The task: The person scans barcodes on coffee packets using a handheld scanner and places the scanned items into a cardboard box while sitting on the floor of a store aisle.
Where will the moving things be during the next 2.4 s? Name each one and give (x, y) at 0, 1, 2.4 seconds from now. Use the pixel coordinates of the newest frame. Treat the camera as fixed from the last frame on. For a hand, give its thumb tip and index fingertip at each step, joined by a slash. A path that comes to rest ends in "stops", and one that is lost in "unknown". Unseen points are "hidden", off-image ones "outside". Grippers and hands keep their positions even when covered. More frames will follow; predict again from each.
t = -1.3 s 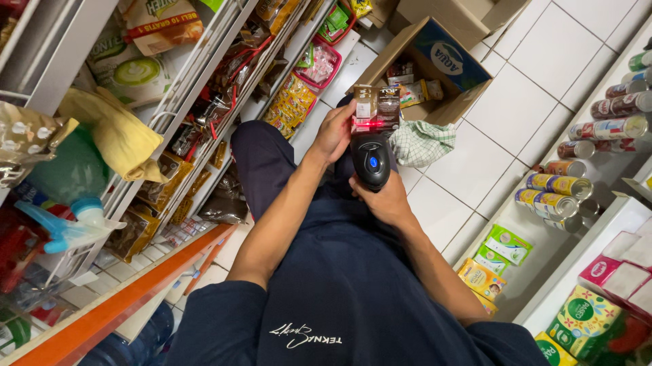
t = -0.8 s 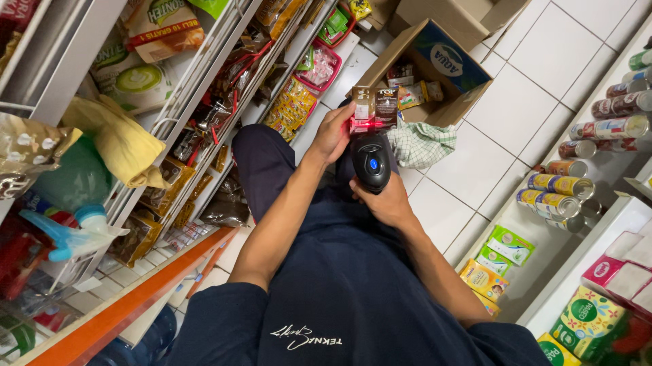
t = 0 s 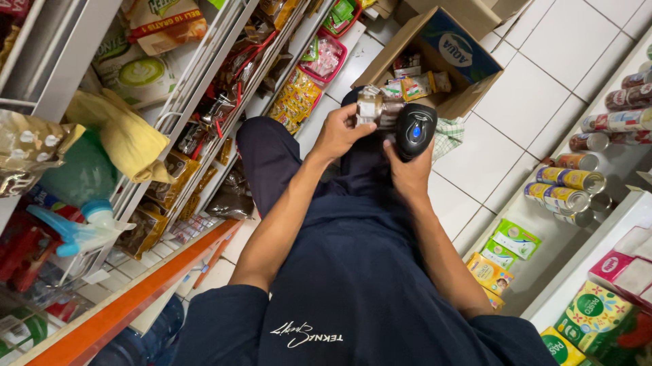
left hand: (374, 126)/(376, 108) (369, 102)/(371, 99) (375, 100)/(374, 103)
right hand: (390, 143)/(410, 131) (402, 140)/(398, 140) (419, 118)/(407, 123)

